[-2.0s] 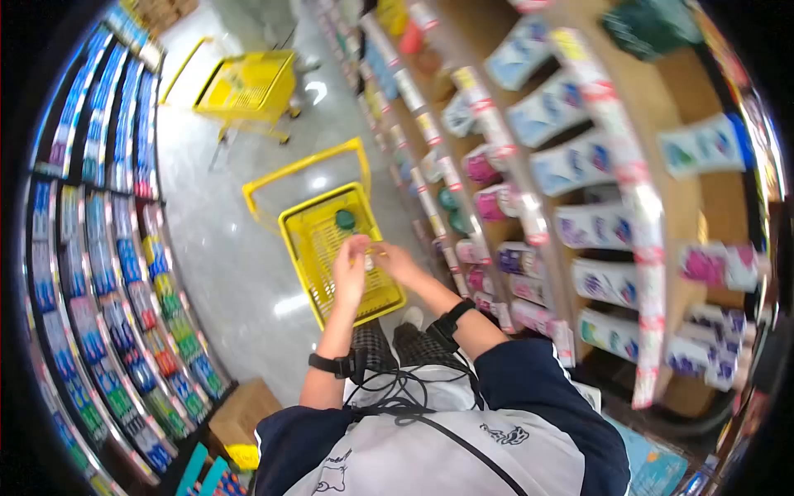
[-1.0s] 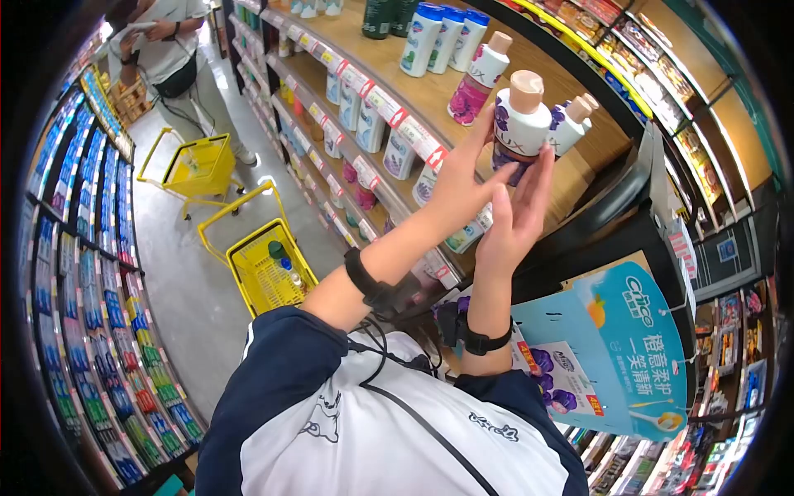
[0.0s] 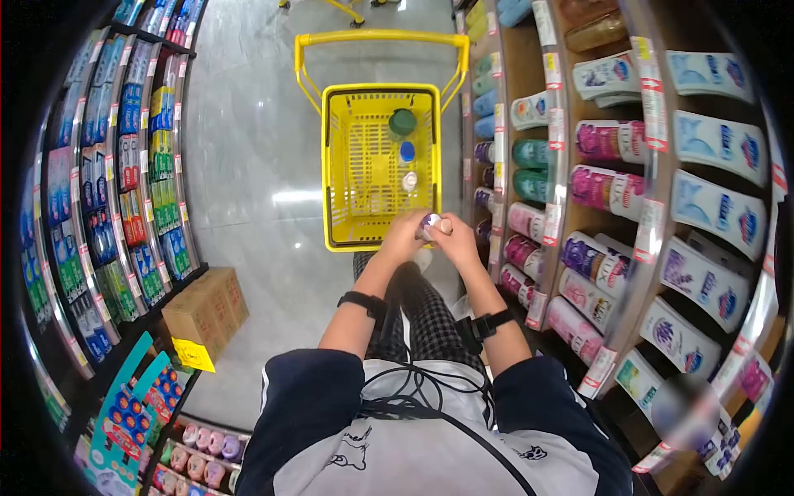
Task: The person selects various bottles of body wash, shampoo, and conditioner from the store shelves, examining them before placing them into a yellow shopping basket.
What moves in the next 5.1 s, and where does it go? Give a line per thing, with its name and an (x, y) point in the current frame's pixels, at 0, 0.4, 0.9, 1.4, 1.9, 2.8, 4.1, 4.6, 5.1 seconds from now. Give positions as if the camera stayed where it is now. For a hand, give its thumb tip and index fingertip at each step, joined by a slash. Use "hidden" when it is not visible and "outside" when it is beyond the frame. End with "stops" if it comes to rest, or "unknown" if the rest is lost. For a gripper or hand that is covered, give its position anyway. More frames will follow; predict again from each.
purple and white Lux bottle: (433, 227) (407, 220) stops
white Safeguard bottle with lavender label: (680, 339) (680, 339) (680, 339) (680, 339) (690, 351) (682, 353) (375, 134) stops
left hand: (427, 240)/(430, 212) (406, 243)/(403, 232) (386, 223)/(384, 215) (595, 276)/(613, 270) (670, 358)/(708, 330) (658, 352)/(699, 339) (371, 143)/(362, 130) (371, 158)/(362, 147) (462, 167)/(471, 159)
right hand: (429, 228)/(435, 221) (409, 221)/(412, 219) (407, 220)/(411, 211) (601, 309)/(615, 298) (701, 355)/(708, 368) (702, 365)/(699, 353) (366, 133)/(382, 133) (366, 137)/(391, 125) (522, 217)/(520, 206)

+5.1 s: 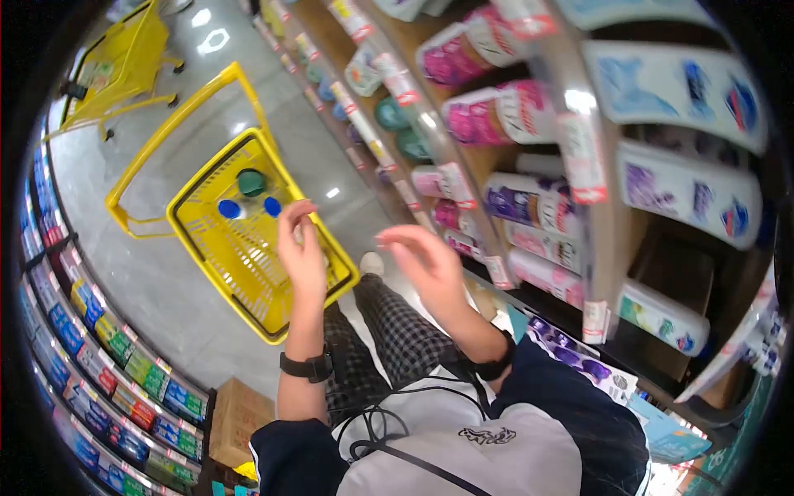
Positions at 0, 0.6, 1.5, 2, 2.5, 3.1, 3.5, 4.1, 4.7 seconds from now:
white Safeguard bottle with light blue label: (676, 92) (676, 92) (676, 92) (680, 86) (647, 53) (695, 97) (348, 232) (257, 267) (262, 243)
left hand: (305, 220)/(308, 204) (625, 352)/(660, 326) (641, 387)/(656, 352) (626, 245)/(617, 171) (603, 270)/(599, 203) (595, 262)/(641, 157) (369, 320)/(262, 252) (270, 277)/(233, 263) (274, 254)/(254, 235)
right hand: (395, 250)/(385, 236) (637, 377)/(648, 369) (671, 377)/(678, 359) (687, 156)/(703, 124) (657, 69)/(652, 71) (704, 113)/(662, 80) (316, 251)/(302, 214) (269, 282)/(260, 257) (252, 248)/(253, 232)

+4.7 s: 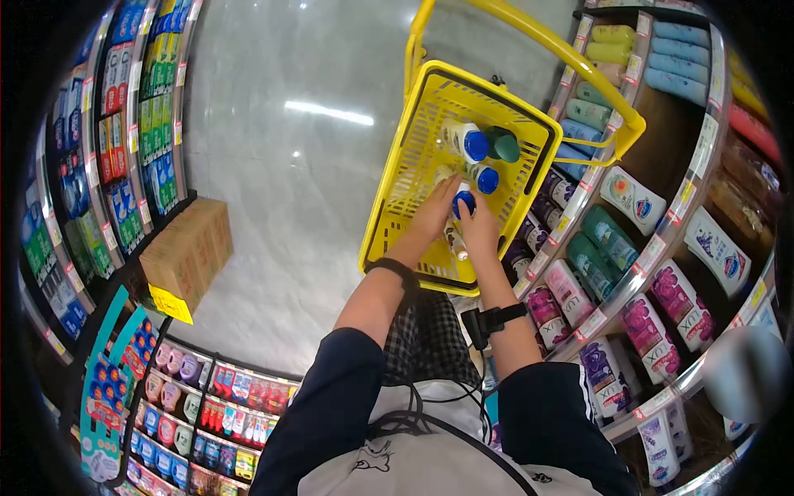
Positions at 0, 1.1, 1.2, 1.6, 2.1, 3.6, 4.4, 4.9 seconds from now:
white Safeguard bottle with lavender label: (466, 141) (615, 450) outside outside (604, 484) (595, 472) (622, 465) (627, 461)
left hand: (450, 211)/(458, 181) (601, 442)/(647, 443) (595, 492)/(627, 495) outside (591, 479)/(622, 477) outside/(617, 488) (595, 468)/(630, 456) (607, 460)/(643, 449)
right hand: (462, 202)/(473, 190) outside outside outside outside (599, 492)/(611, 477) outside (621, 495)/(626, 487)

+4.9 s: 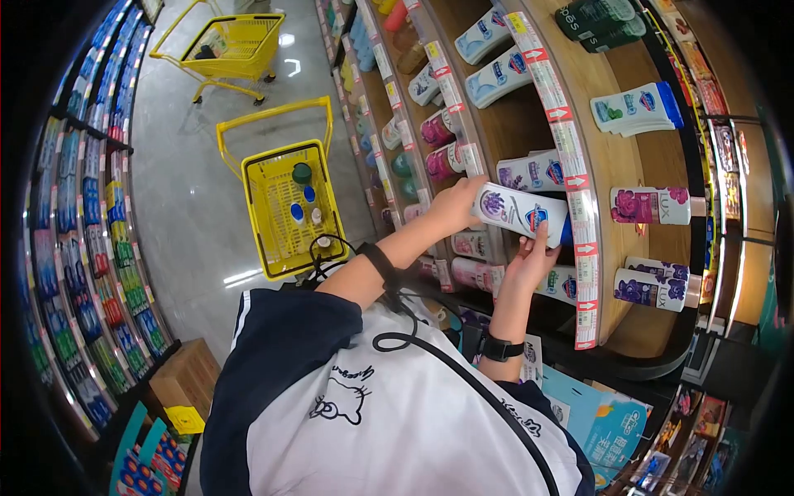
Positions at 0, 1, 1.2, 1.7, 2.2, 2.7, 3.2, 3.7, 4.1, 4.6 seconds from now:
white Safeguard bottle with lavender label: (521, 212) (541, 232) stops
left hand: (477, 223)/(483, 180) (502, 255)/(514, 214) (503, 257)/(513, 213) (517, 249)/(532, 228) (523, 296)/(548, 262) (513, 293)/(530, 269) (444, 262)/(448, 251) (456, 279)/(462, 255) stops
right hand: (545, 224)/(553, 222) (567, 242)/(576, 239) (569, 240)/(574, 235) (543, 270)/(548, 255) (525, 305)/(528, 302) (510, 320)/(510, 315) (464, 282)/(477, 282) (466, 266)/(477, 267) stops

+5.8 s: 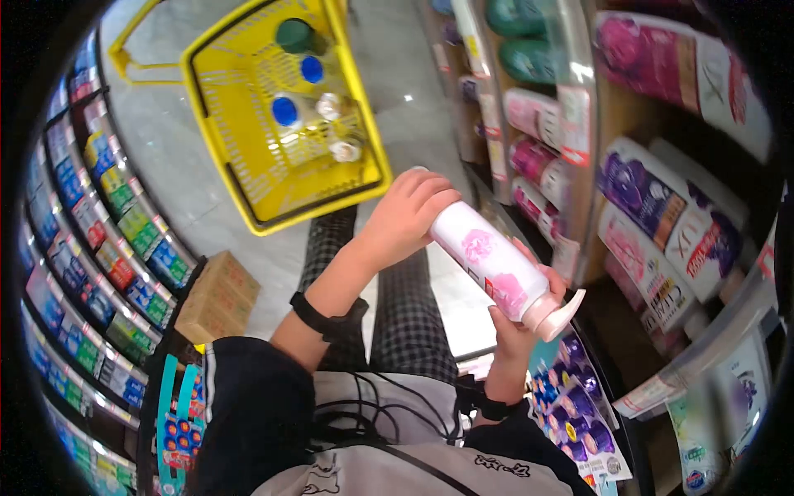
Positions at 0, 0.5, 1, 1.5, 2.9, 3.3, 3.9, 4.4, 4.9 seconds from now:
pale pink Lux pump bottle: (490, 258) (294, 182) (316, 159) (308, 159) (310, 173) stops
left hand: (436, 230)/(460, 194) (291, 166)/(285, 147) (311, 183)/(300, 155) (290, 188)/(286, 161) (380, 227)/(376, 181) (376, 198)/(369, 164) (372, 170)/(357, 138) (410, 170)/(406, 137) (408, 172)/(400, 141)
right hand: (479, 306)/(542, 264) (284, 219)/(280, 172) (308, 175)/(306, 153) (294, 190)/(297, 154) (364, 164)/(373, 135) (359, 145)/(370, 118) (402, 124)/(412, 115) (471, 128)/(474, 124) (394, 136)/(389, 131)

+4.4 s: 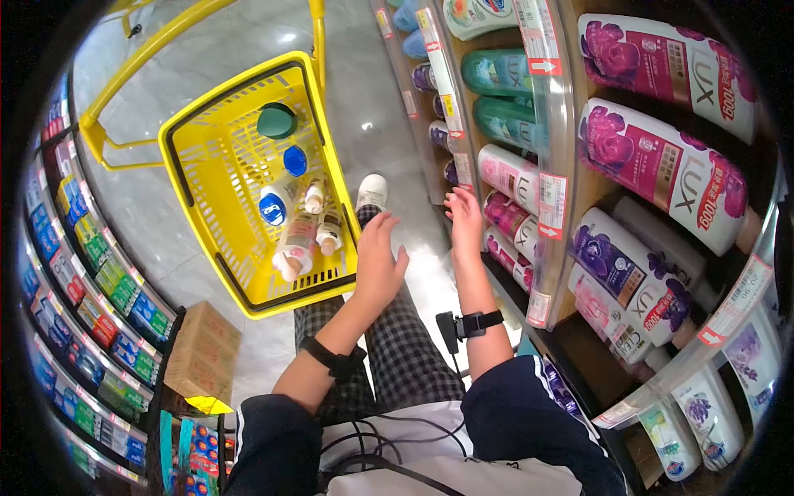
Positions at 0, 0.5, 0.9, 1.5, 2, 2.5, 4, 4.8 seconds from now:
left hand: (400, 250)/(395, 220) (397, 251)/(388, 222) (394, 252)/(392, 229) (382, 253)/(379, 235) (381, 283)/(386, 269) unknown
right hand: (450, 197)/(452, 189) (380, 211)/(373, 204) (382, 215)/(378, 208) (361, 217)/(361, 210) (364, 223)/(371, 211) (556, 489)/(580, 472) outside outside

